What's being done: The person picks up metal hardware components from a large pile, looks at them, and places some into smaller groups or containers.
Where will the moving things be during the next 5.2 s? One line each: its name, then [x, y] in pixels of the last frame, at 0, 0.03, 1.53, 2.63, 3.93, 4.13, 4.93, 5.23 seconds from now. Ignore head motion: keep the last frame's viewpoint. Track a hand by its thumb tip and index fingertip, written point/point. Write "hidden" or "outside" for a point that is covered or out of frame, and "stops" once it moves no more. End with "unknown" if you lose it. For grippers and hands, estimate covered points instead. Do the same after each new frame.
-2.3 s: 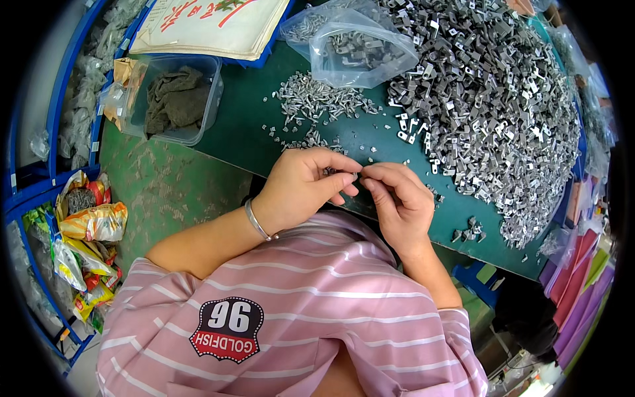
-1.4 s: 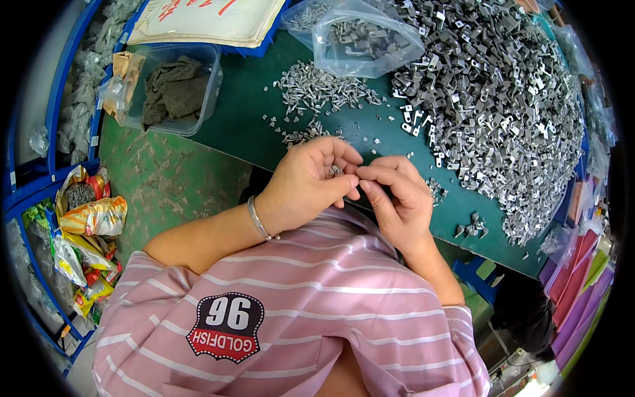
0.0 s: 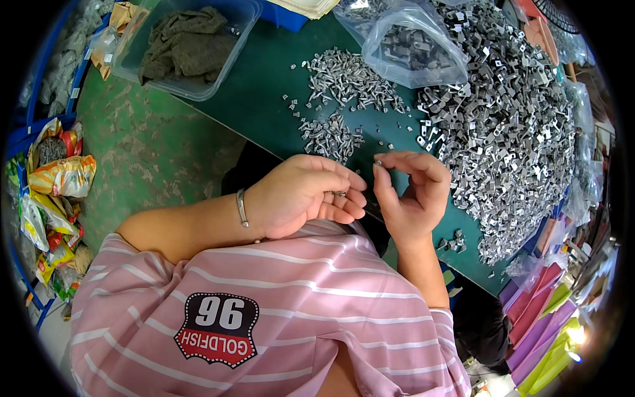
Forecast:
left hand: [344, 179]/[362, 187] [344, 177]/[362, 186] outside [352, 126]/[352, 123] [359, 126]/[364, 122] [369, 129]/[371, 126] [367, 119]/[369, 116] [361, 111]/[368, 102]
right hand: [374, 167]/[396, 163] [373, 169]/[391, 165] [353, 166]/[347, 149] [433, 159]/[428, 151] [416, 201]/[417, 195] [381, 171]/[383, 167] [381, 160]/[383, 154] [374, 159]/[375, 155]

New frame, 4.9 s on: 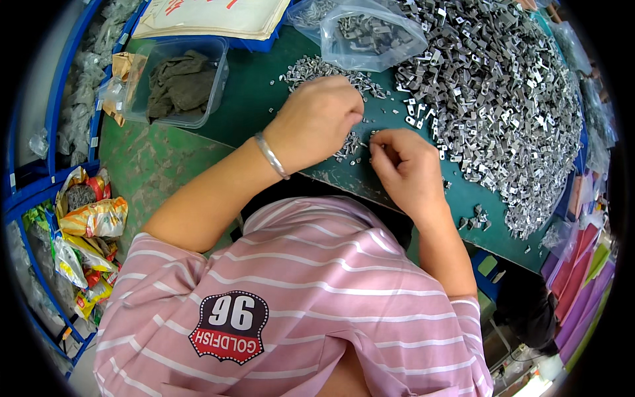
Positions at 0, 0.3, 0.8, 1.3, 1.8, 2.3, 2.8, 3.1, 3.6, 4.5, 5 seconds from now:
left hand: [351, 112]/[352, 109] [338, 106]/[344, 95] [348, 132]/[347, 121] [354, 141]/[355, 133] [352, 119]/[351, 116] [331, 132]/[332, 125] [343, 154]/[347, 146] [339, 124]/[338, 117] [327, 121]/[324, 115] [335, 132]/[337, 129] [296, 110]/[303, 102]
right hand: [376, 148]/[377, 142] [369, 149]/[369, 145] [366, 144]/[365, 138] [426, 149]/[424, 145] [363, 152]/[361, 147] [368, 152]/[368, 147] [398, 148]/[392, 147] [366, 139]/[364, 134] [384, 138]/[385, 138] [393, 122]/[389, 119] [370, 126]/[367, 123]

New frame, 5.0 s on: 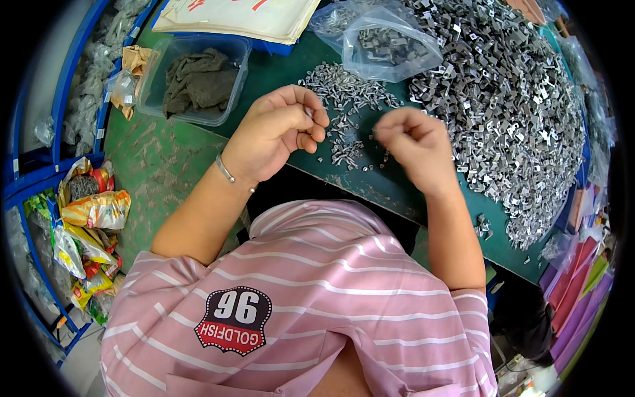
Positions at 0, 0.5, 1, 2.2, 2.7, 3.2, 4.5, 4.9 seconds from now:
handful of small metal pins: [308, 112] hidden hidden hidden [298, 129] hidden hidden hidden
small bunch of metal pins: hidden hidden hidden hidden hidden hidden [423, 124] [419, 141]
left hand: [315, 115]/[321, 108] [335, 136]/[335, 131] [338, 133]/[338, 130] [338, 122]/[331, 120] [316, 116]/[319, 111] [336, 117]/[329, 113] [345, 117]/[339, 112] [348, 114]/[348, 115]
right hand: [383, 134]/[380, 130] [374, 152]/[373, 147] [387, 138]/[383, 140] [359, 131]/[356, 128] [379, 122]/[374, 125] [362, 120]/[365, 118] [423, 115]/[418, 106] [364, 168]/[362, 163]

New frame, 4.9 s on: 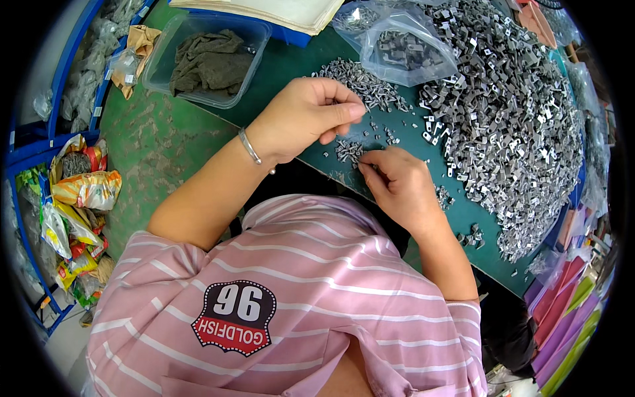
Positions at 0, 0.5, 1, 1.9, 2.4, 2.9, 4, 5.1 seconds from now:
small bunch of metal pins: [426, 146] [418, 167] hidden hidden hidden hidden [412, 150] hidden
left hand: [360, 112]/[359, 113] [342, 162]/[341, 155] [339, 151]/[342, 146] [340, 135]/[339, 132] [337, 123]/[337, 122] [337, 129]/[342, 130] [337, 120]/[341, 119] [336, 141]/[336, 133]
right hand: [368, 168]/[366, 162] [405, 166]/[403, 162] [368, 150]/[372, 149] [364, 147]/[366, 140] [370, 149]/[369, 142] [398, 156]/[397, 154] [390, 156]/[387, 153] [352, 144]/[356, 141]

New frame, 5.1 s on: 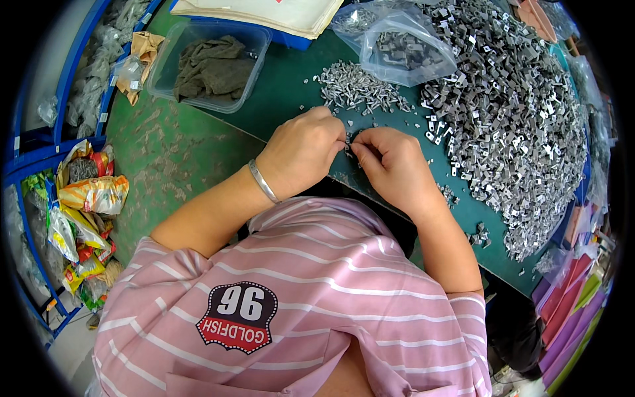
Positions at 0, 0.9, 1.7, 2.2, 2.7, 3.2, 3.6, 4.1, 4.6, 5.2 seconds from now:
handful of small metal pins: hidden hidden hidden hidden hidden hidden hidden [304, 126] [356, 124] [389, 109]
left hand: [339, 143]/[338, 136] [341, 147]/[340, 144] [326, 130]/[322, 126] [316, 126]/[318, 123] [324, 106]/[320, 105] [325, 110]/[320, 105] [325, 110]/[322, 106] [302, 113]/[318, 110] [361, 91]/[388, 88] [384, 71]/[408, 72]
right hand: [355, 146]/[359, 143] [364, 150]/[365, 148] [366, 119]/[366, 115] [360, 117]/[363, 119] [347, 107]/[348, 104] [378, 100]/[370, 94] [347, 112]/[341, 107] [367, 98]/[362, 97] [344, 123]/[334, 98] [472, 137]/[482, 106]

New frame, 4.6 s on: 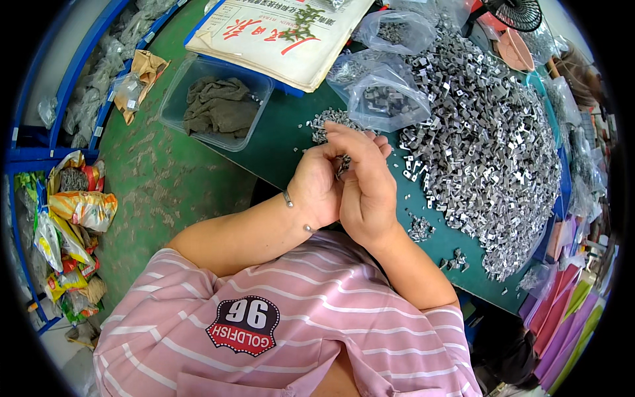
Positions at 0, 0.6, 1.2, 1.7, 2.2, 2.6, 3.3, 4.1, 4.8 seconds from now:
handful of small metal pins: [342, 166] [371, 152] hidden hidden hidden hidden hidden hidden hidden
clear plastic bag of metal pins: [352, 69] [352, 69] [404, 75] [379, 84] stops
left hand: [347, 136]/[370, 134] [368, 118]/[389, 118] [381, 53]/[382, 51] [314, 165]/[316, 131] [324, 198]/[335, 161] [334, 203]/[347, 173] [331, 170]/[344, 162] [339, 171]/[342, 165] [350, 164]/[355, 158]
right hand: [332, 165]/[325, 144] [444, 172]/[453, 144] [408, 196]/[406, 188] [394, 189]/[396, 184] [416, 204]/[414, 194] [377, 207]/[367, 179] [382, 182]/[374, 164] [375, 170]/[367, 161] [369, 174]/[369, 170]

